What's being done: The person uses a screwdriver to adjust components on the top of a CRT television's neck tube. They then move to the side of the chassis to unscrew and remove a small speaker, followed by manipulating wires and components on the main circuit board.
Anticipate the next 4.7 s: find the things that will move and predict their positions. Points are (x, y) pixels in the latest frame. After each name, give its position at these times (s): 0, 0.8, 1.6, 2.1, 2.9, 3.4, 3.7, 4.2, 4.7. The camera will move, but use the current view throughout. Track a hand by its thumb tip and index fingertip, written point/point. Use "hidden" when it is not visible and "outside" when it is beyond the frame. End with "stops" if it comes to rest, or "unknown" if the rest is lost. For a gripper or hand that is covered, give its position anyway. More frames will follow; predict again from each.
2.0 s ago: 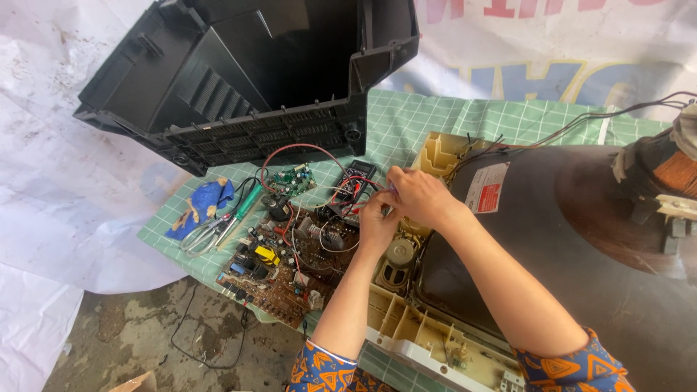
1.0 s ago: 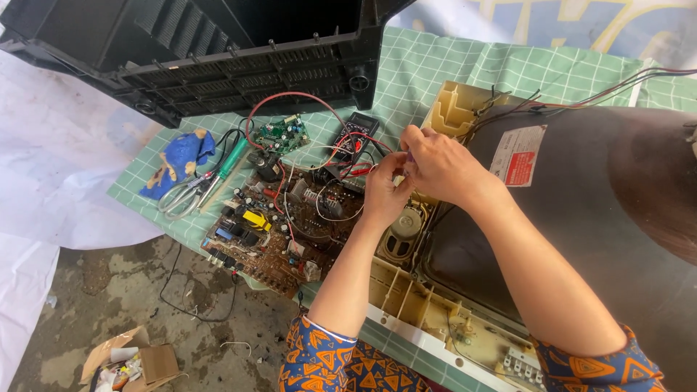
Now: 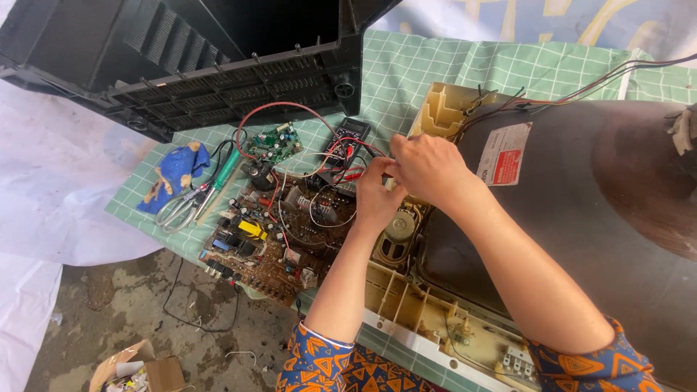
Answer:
left hand: (407, 178)/(397, 168) (410, 175)/(404, 158) (411, 176)/(397, 159) (409, 173)/(403, 157) (409, 176)/(406, 157) (407, 174)/(407, 159) (406, 175)/(404, 158) (410, 176)/(405, 164) (411, 176)/(403, 157)

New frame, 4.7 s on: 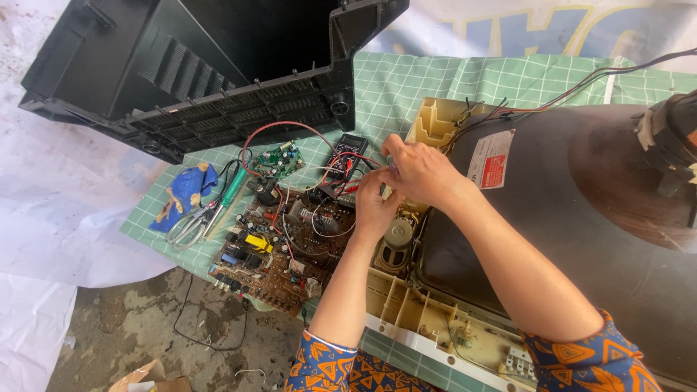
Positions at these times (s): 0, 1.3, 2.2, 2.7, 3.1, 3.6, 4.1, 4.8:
left hand: (404, 184)/(395, 166) (411, 187)/(400, 179) (408, 176)/(402, 170) (405, 180)/(401, 181) (409, 173)/(412, 170) (411, 177)/(410, 175) (405, 175)/(406, 172) (405, 178)/(394, 167)
right hand: (390, 174)/(390, 156) (397, 186)/(389, 171) (393, 172)/(392, 146) (384, 170)/(390, 153) (395, 160)/(397, 143) (393, 166)/(398, 140) (387, 167)/(396, 138) (388, 171)/(390, 149)

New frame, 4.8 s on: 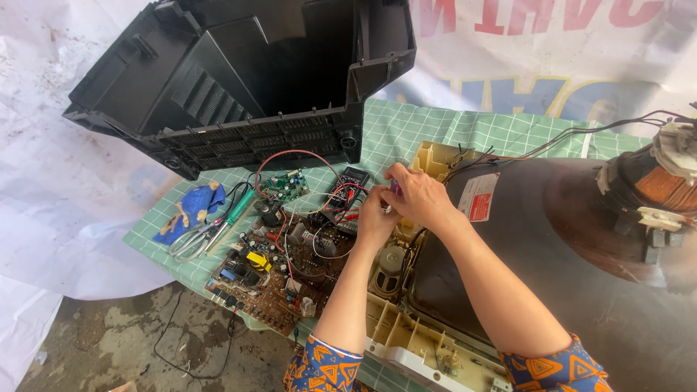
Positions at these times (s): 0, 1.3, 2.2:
right hand: (388, 197)/(391, 178) (392, 193)/(400, 175) (396, 190)/(402, 167)

